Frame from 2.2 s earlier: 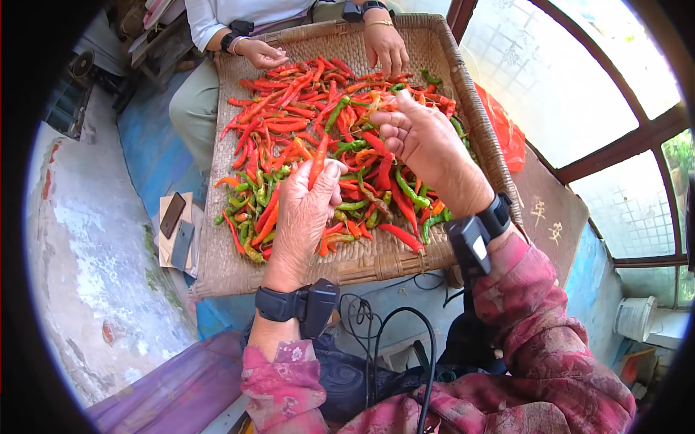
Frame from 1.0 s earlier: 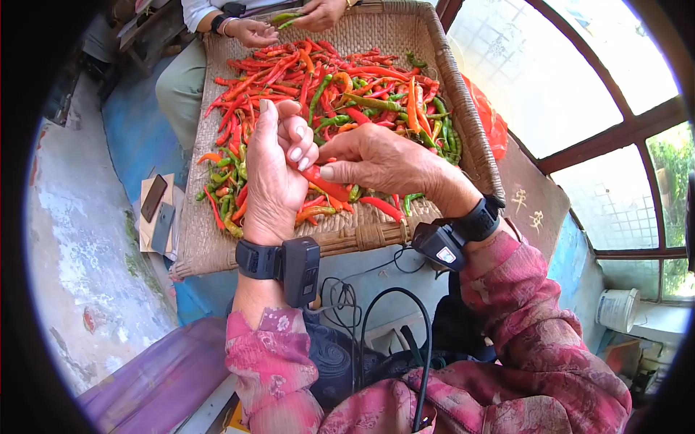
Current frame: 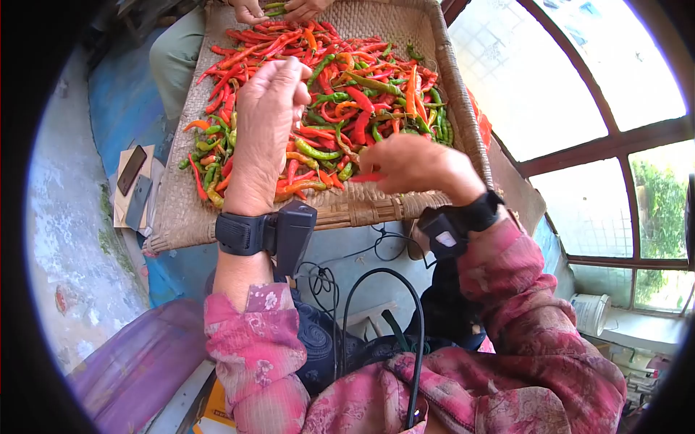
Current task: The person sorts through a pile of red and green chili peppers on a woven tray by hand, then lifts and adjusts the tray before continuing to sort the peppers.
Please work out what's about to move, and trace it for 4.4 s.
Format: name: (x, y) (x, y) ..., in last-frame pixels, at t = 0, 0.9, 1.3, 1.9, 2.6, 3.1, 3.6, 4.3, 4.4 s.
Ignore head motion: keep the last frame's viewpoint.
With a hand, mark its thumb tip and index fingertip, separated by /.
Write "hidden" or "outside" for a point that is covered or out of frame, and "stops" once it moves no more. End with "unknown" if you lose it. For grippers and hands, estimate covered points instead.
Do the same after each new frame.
curved red chili pepper: (367, 177) (379, 84) hidden hidden hidden hidden hidden hidden hidden
light green chili pepper: (315, 152) (345, 147) (372, 81) (409, 38) (409, 38) (409, 38) hidden hidden hidden
left hand: (295, 59)/(309, 76) (323, 159)/(320, 154) (354, 100)/(362, 109) (309, 112)/(305, 106) (354, 142)/(352, 133) (294, 141)/(297, 109) (349, 117)/(335, 103) (343, 94)/(342, 84) (346, 124)/(344, 105)
right hand: (383, 183)/(374, 173) (384, 86)/(376, 85) (359, 97)/(358, 110) (410, 47)/(403, 43) (368, 130)/(378, 124) (397, 72)/(407, 51) (411, 84)/(410, 77) (413, 89)/(415, 80) (410, 93)/(411, 85)

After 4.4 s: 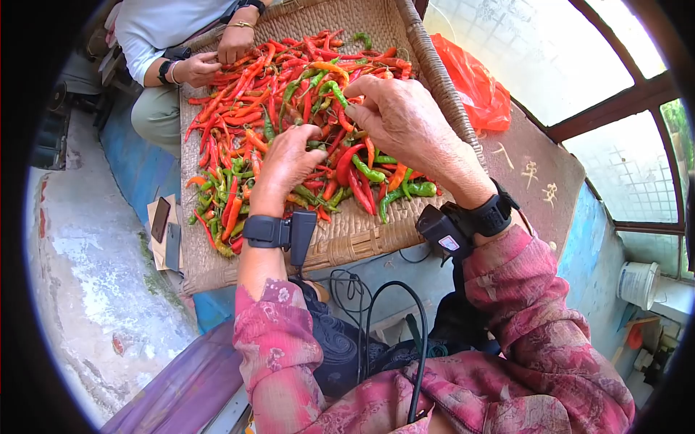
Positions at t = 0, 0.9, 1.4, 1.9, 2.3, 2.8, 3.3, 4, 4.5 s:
curved green chili pepper: hidden hidden (328, 156) (313, 148) (351, 71) (361, 95) stops
long red chili pepper: hidden hidden hidden hidden hidden (310, 163) (287, 131) (297, 155) (332, 77)
left hand: (320, 148)/(314, 127) (330, 165)/(317, 157) (304, 113)/(311, 118) (288, 116)/(291, 113) (294, 164)/(294, 151) (306, 179)/(298, 171) (282, 135)/(293, 133) (268, 131)/(274, 117) (306, 137)/(299, 125)
right hand: (355, 109)/(359, 96) (342, 130)/(354, 125) (328, 139)/(346, 137) (316, 168)/(341, 157) (349, 90)/(369, 59) (341, 161)/(335, 142) (302, 182)/(319, 169) (355, 78)/(368, 66) (347, 115)/(361, 111)

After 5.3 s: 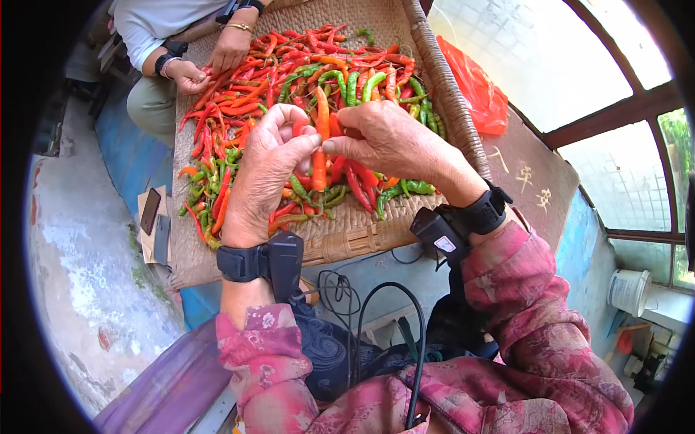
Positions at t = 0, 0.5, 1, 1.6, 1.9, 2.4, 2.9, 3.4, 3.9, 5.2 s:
orange chili pepper: (320, 139) (345, 67) hidden hidden hidden hidden hidden hidden hidden hidden
slender red chili pepper: (336, 130) (349, 120) hidden hidden hidden hidden hidden hidden hidden hidden
bent orange-red chili pepper: (301, 130) (289, 149) (282, 135) hidden hidden hidden hidden hidden hidden hidden
tapered red chili pepper: hidden hidden hidden hidden hidden hidden (306, 154) (341, 84) stops
yellow-orange chili peppers: hidden hidden hidden hidden hidden hidden hidden hidden (289, 164) (297, 132)
left hand: (316, 134)/(306, 122) (255, 108)/(273, 116) (221, 104)/(249, 102) (265, 176)/(256, 172) (252, 136)/(251, 140) (284, 184)/(288, 166) (298, 159)/(291, 158) (289, 185)/(290, 170) (287, 179)/(288, 166) (280, 120)/(296, 129)
right hand: (331, 141)/(347, 129) (335, 81)/(339, 95) (298, 171)/(307, 160) (313, 132)/(314, 126) (297, 153)/(309, 159) (292, 154)/(301, 151) (318, 159)/(319, 146) (350, 75)/(359, 76) (331, 124)/(333, 112) (302, 153)/(325, 149)

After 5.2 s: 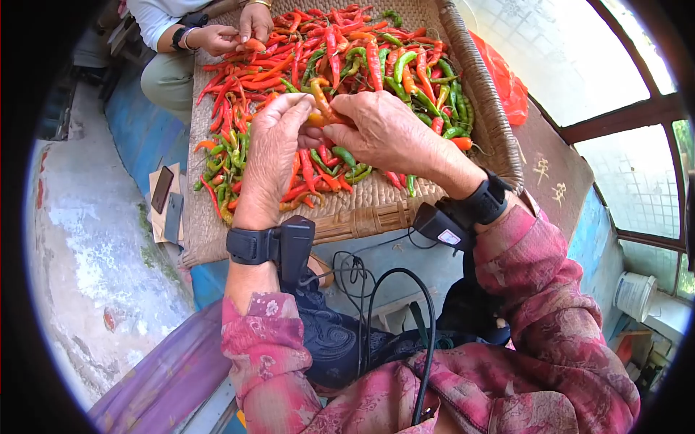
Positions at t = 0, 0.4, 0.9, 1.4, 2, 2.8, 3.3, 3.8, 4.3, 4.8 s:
yellow-orange chili peppers: (320, 106) (339, 84) (363, 35) hidden hidden hidden hidden hidden hidden hidden
straight olive green chili pepper: hidden hidden hidden hidden hidden (336, 106) (369, 104) (344, 57) stops
wrinkled green chili pepper: hidden hidden hidden hidden hidden (315, 112) (294, 112) (314, 123) (321, 105) hidden
left hand: (303, 93)/(320, 104) (271, 93)/(287, 99) (222, 133)/(219, 128) (268, 148)/(242, 118) (370, 175)/(378, 153) (333, 113)/(322, 97) (284, 99)/(288, 80) (299, 101)/(325, 99) (266, 143)/(269, 119) (281, 148)/(281, 132)
right hand: (326, 128)/(349, 125) (341, 80)/(340, 110) (397, 14)/(368, 32) (324, 93)/(318, 106) (350, 74)/(348, 88) (341, 106)/(354, 102) (351, 78)/(360, 83) (326, 132)/(321, 117) (350, 103)/(361, 113) (349, 73)/(343, 65)

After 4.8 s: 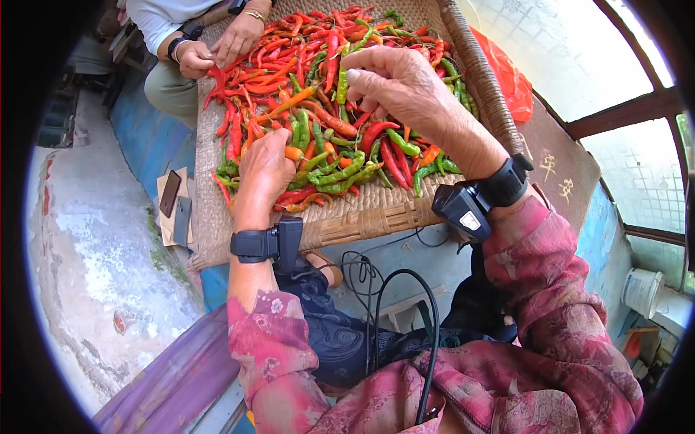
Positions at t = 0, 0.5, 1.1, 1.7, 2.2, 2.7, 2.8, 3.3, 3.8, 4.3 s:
long curved green chili pepper: hidden (292, 110) (346, 122) (351, 124) (335, 151) (346, 138) (349, 110) hidden hidden hidden
long bright green chili pepper: hidden (314, 120) (342, 165) (293, 112) (292, 114) (312, 109) (314, 96) (392, 31) hidden hidden
long orange chili pepper: (292, 153) (280, 131) (305, 135) (267, 151) (274, 150) (276, 151) (274, 152) (307, 142) (332, 141) (351, 89)
left hand: (286, 152)/(286, 136) (316, 115)/(325, 108) (345, 127)/(356, 134) (264, 110)/(270, 119) (265, 112)/(276, 121) (261, 106)/(273, 120) (256, 108)/(266, 120) (287, 104)/(310, 96) (279, 102)/(304, 95) (304, 155)/(301, 139)
right hand: (350, 77)/(344, 69) (333, 108)/(335, 106) (328, 96)/(333, 97) (354, 72)/(360, 90) (327, 110)/(315, 103) (341, 89)/(344, 94) (356, 69)/(357, 77) (348, 84)/(343, 79) (320, 142)/(326, 135) (352, 104)/(374, 103)

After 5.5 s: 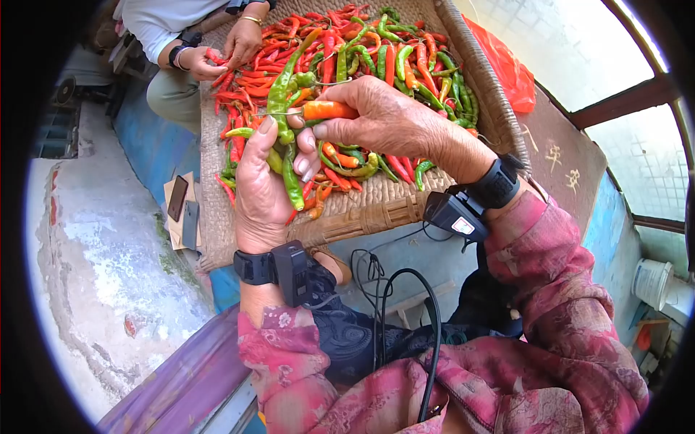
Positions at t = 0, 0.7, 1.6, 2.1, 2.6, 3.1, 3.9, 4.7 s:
long orange chili pepper: (328, 110) (385, 68) (406, 68) (354, 85) (390, 85) hidden hidden hidden
large pale green chili pepper: (280, 100) (294, 91) (277, 96) (294, 109) (305, 108) (344, 81) (354, 79) (363, 81)
thin green chili pepper: (291, 179) (305, 179) (292, 181) (320, 186) (323, 191) (319, 156) (318, 154) (317, 115)
small yellow-green chili pepper: (271, 158) (281, 160) (271, 163) (284, 137) (296, 141) (301, 139) (296, 146) (285, 132)
dark green chili pepper: (304, 81) (365, 75) (346, 34) (304, 85) hidden hidden hidden hidden
left hand: (265, 119)/(295, 116) (279, 119)/(305, 121) (266, 122)/(288, 125) (322, 124)/(318, 125) (325, 120)/(336, 126) (336, 121)/(344, 124) (328, 125)/(343, 131) (309, 120)/(326, 120)
right hand: (315, 134)/(314, 119) (354, 46)/(348, 69) (366, 43)/(363, 50) (324, 102)/(326, 102) (380, 25)/(406, 7) (330, 93)/(337, 106) (335, 71)/(331, 93) (336, 66)/(338, 89)

